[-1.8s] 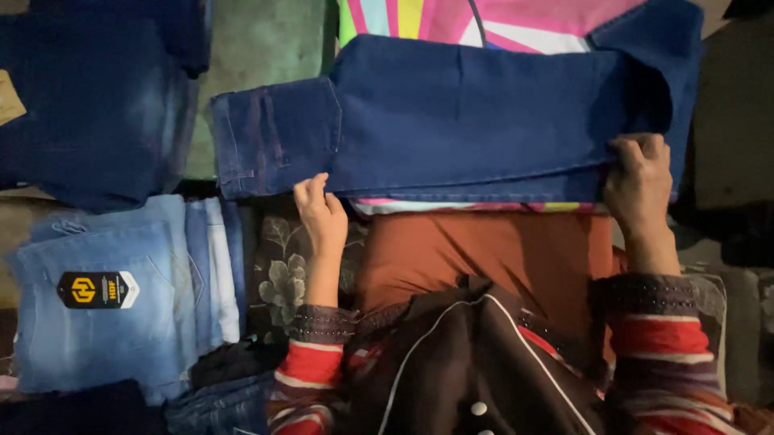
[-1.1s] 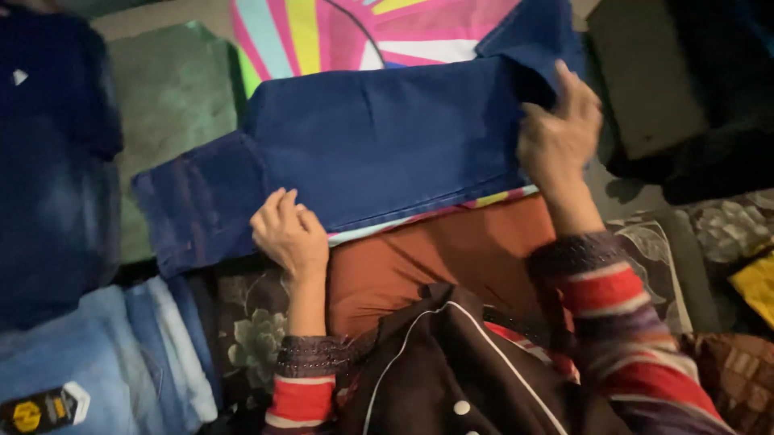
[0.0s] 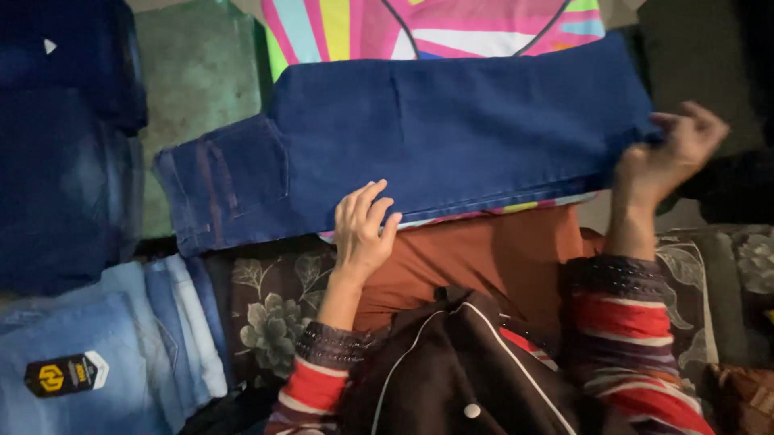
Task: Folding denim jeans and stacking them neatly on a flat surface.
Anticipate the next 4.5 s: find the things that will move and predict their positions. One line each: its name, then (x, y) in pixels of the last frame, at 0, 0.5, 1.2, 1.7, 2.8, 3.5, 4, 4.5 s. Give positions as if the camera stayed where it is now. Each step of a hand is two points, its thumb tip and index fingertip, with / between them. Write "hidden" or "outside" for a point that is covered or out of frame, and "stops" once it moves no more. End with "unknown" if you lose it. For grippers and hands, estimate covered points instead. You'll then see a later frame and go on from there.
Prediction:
dark blue denim jeans: (411, 139) (397, 148) (399, 140) (421, 139) (436, 113) stops
left hand: (397, 216)/(391, 201) (392, 209)/(383, 209) (353, 164)/(330, 130) (344, 231)/(337, 201) (376, 163)/(358, 129) (265, 195)/(268, 171) (262, 195)/(259, 174) (281, 194)/(272, 168)
right hand: (657, 151)/(661, 123) (417, 160)/(408, 126) (478, 72)/(481, 52) (504, 69)/(522, 71) (445, 146)/(449, 103) (446, 147)/(450, 107) (446, 146)/(451, 108) (444, 153)/(450, 112)

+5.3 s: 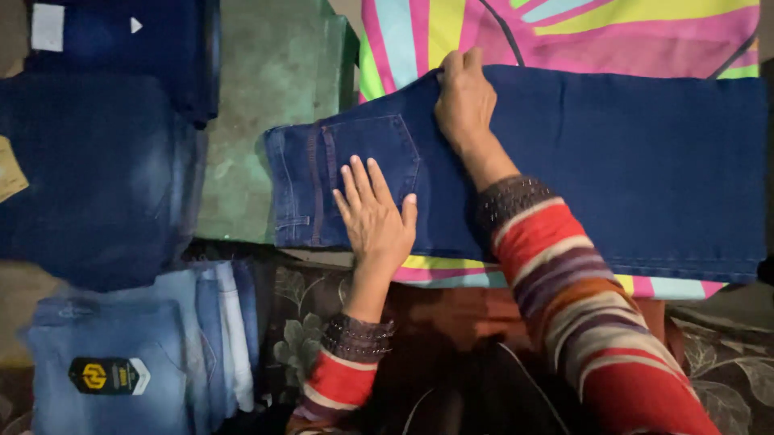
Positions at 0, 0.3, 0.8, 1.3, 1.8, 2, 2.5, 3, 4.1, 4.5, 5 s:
dark blue denim jeans: (520, 167) (506, 168) (479, 174) (505, 168) (504, 166) (504, 164) (525, 168) (481, 161) (472, 172) stops
left hand: (409, 196)/(368, 162) (374, 149)/(360, 112) (353, 175)/(328, 159) (432, 215)/(416, 178) (458, 235)/(456, 200) (451, 230)/(451, 200) (400, 214)/(417, 190) (262, 194)/(266, 159) (383, 230)/(384, 227) (401, 218)/(397, 210) (445, 185)/(434, 150)
right hand: (441, 80)/(449, 64) (396, 185)/(386, 147) (395, 205)/(397, 161) (558, 190)/(585, 154) (540, 246)/(533, 213) (553, 225)/(545, 207) (635, 214)/(634, 195) (614, 210)/(612, 194) (639, 217)/(636, 215) (608, 234)/(609, 226) (520, 140)/(537, 104)

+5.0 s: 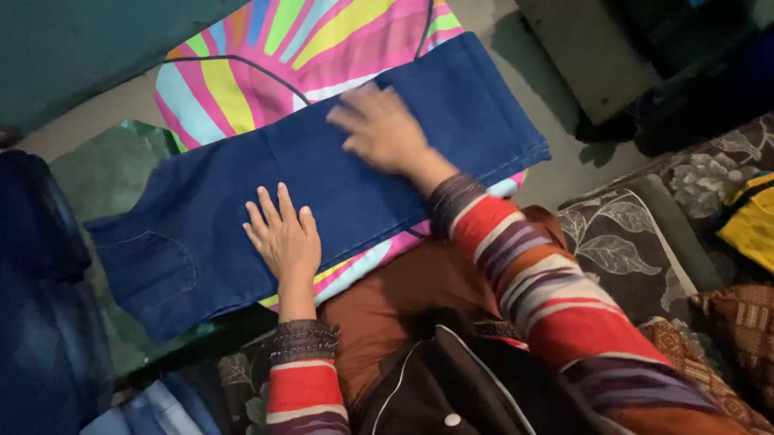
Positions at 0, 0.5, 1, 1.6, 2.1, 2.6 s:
left hand: (305, 212)/(280, 188) (328, 217)/(298, 191) (386, 224)/(389, 197) (367, 202)/(375, 181) (292, 233)/(306, 217) (289, 242)/(305, 222)
right hand: (348, 146)/(340, 111) (404, 190)/(400, 148) (429, 215)/(421, 166) (423, 179)/(424, 173) (461, 184)/(440, 154) (333, 181)/(338, 132)

